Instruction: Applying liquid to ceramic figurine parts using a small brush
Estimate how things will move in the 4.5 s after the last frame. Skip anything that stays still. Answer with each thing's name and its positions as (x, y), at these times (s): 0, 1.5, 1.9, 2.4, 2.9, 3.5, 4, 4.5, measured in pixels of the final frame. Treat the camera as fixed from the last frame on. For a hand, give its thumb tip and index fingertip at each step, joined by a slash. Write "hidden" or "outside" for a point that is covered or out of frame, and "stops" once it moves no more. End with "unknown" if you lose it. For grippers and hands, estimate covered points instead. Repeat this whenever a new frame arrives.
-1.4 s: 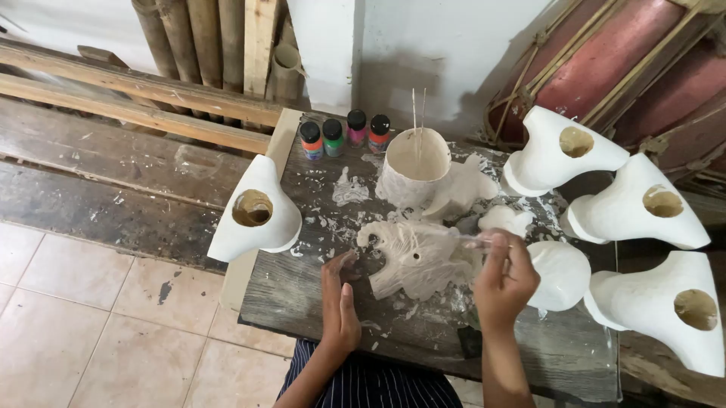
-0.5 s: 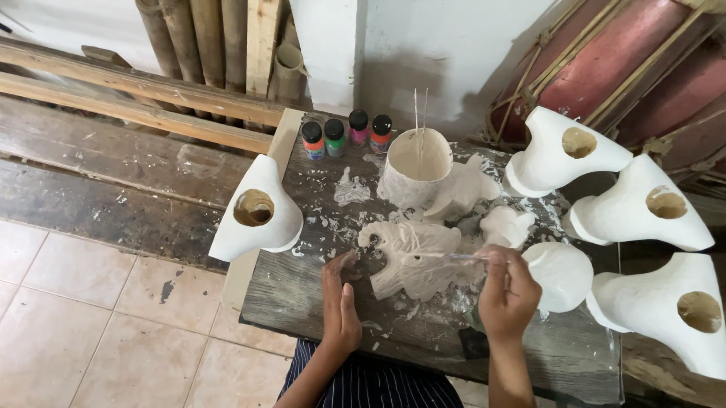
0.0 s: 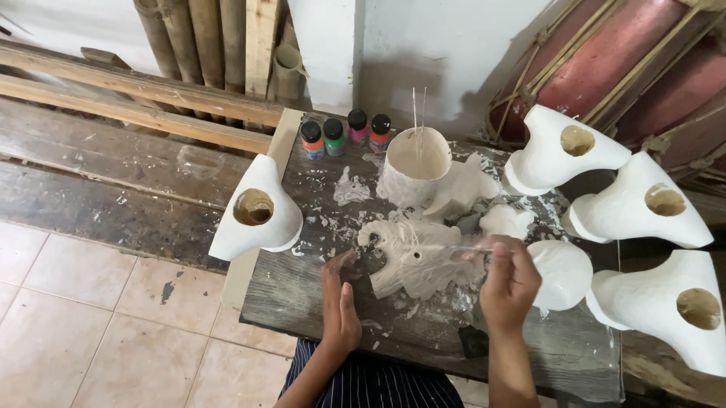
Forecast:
small thin paintbrush: (459, 247) (470, 256) (464, 256) (481, 263) (495, 247) (486, 240) (479, 235) (455, 254)
right hand: (499, 248)/(484, 247) (515, 262)/(498, 259) (506, 267)/(494, 260) (532, 280)/(514, 273) (551, 271)/(530, 262) (536, 260)/(518, 250) (519, 250)/(510, 242) (498, 257)/(485, 250)

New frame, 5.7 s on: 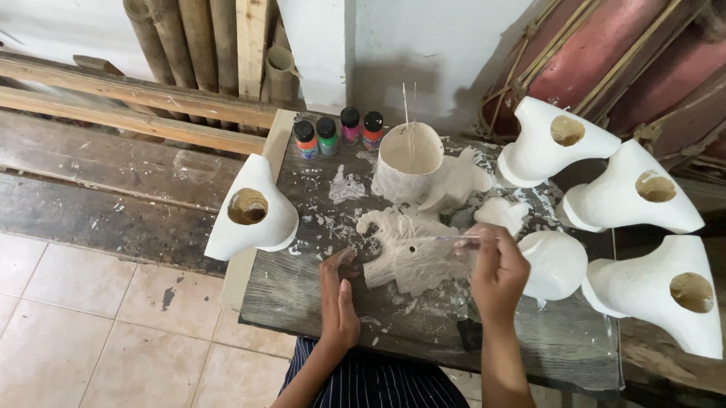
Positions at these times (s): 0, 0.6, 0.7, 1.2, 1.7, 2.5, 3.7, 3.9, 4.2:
small thin paintbrush: (448, 237) (452, 234) (448, 225) (445, 225) (424, 243) (507, 277) (503, 253) (464, 264) (471, 256)
left hand: (341, 282)/(349, 252) (340, 282)/(348, 253) (340, 282)/(348, 252) (340, 282)/(348, 252) (342, 283)/(350, 252) (358, 283)/(357, 247) stops
right hand: (483, 234)/(470, 233) (484, 234)/(476, 227) (500, 238)/(487, 231) (479, 246)/(475, 235) (459, 249)/(454, 240) (566, 307)/(542, 293) (547, 268)/(528, 264) (517, 269)/(500, 265) (515, 265)/(500, 260)

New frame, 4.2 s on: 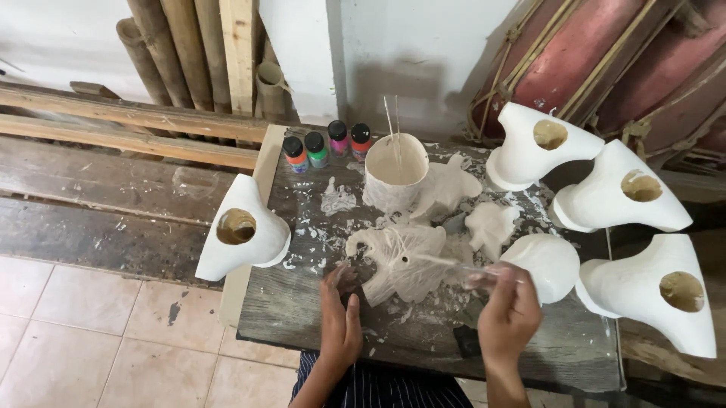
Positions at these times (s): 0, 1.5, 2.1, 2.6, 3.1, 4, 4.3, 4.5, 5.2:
small thin paintbrush: (461, 265) (470, 239) (449, 251) (460, 231) (444, 228) (507, 246) (518, 274) (501, 305) (507, 300)
left hand: (352, 297)/(344, 266) (353, 294)/(345, 267) (354, 294)/(344, 267) (352, 294)/(343, 267) (353, 294)/(344, 266) (356, 293)/(348, 266) (349, 285)/(345, 258) stops
right hand: (504, 273)/(490, 268) (514, 253)/(499, 245) (492, 250)/(473, 250) (502, 243)/(489, 237) (482, 239)/(469, 235) (557, 265)/(538, 261) (565, 312)/(550, 294) (549, 331)/(532, 320) (546, 316)/(530, 306)

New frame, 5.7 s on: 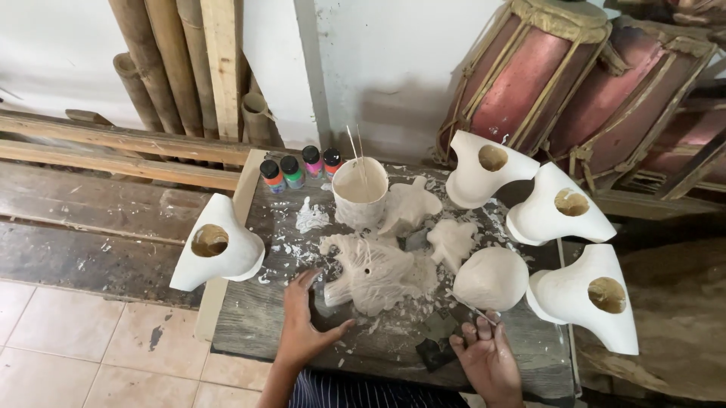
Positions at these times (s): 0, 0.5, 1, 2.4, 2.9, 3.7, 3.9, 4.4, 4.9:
small thin paintbrush: (476, 311) (468, 315) (442, 319) (445, 302) (441, 298) (393, 318) (408, 308) (412, 300) (388, 317)
left hand: (352, 323)/(319, 269) (351, 318)/(325, 271) (347, 313)/(329, 279) stops
right hand: (502, 324)/(489, 314) (502, 323)/(489, 319) (487, 332)/(469, 327) (472, 317)/(466, 307) (467, 315)/(465, 303) (414, 342)/(408, 336) (430, 338)/(424, 328) (438, 323)/(430, 314) (415, 331)/(407, 336)

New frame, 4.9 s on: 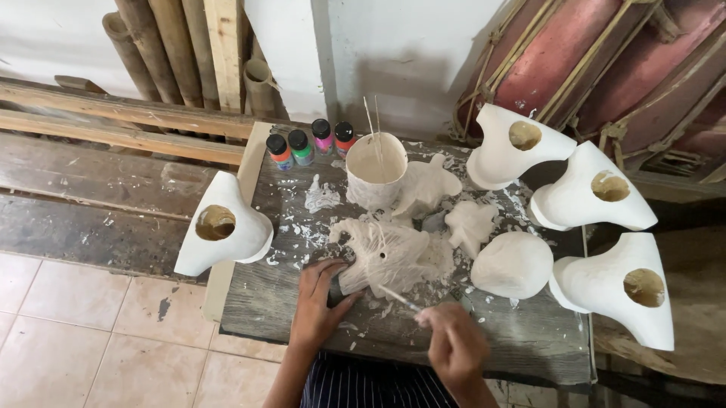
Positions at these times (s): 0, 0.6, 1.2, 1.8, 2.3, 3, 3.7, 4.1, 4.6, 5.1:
small thin paintbrush: (405, 301) (388, 317) (393, 303) (416, 292) (435, 283) (436, 284) (427, 304) (421, 315) (425, 311) (427, 308)
right hand: (434, 317)/(425, 322) (403, 347)/(401, 337) (406, 340)/(402, 331) (435, 328)/(427, 319) (470, 298)/(464, 289) (475, 301)/(466, 291) (461, 322)/(449, 317) (444, 348)/(437, 337) (450, 326)/(442, 323) (449, 308)/(440, 309)

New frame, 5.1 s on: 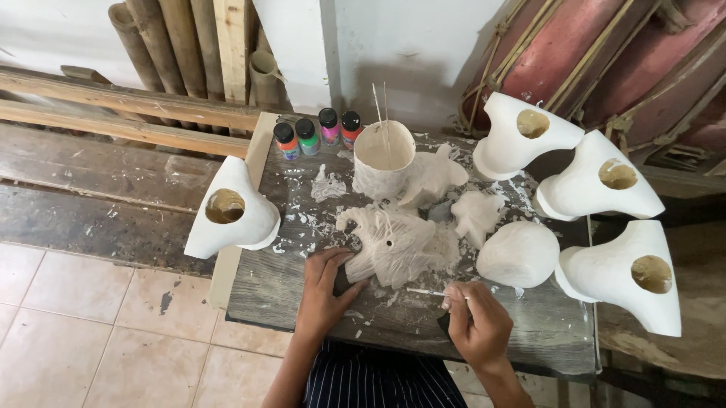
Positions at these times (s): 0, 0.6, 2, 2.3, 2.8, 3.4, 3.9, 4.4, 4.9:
small thin paintbrush: (433, 292) (440, 257) (414, 302) (461, 242) (411, 295) (391, 307) (437, 259) (439, 145) hidden
right hand: (456, 292)/(446, 293) (458, 290)/(454, 282) (439, 319)/(429, 321) (497, 261)/(488, 251) (441, 308)/(432, 316) (402, 339)/(400, 332) (463, 287)/(451, 286) (479, 147)/(469, 144) (364, 153)/(380, 163)

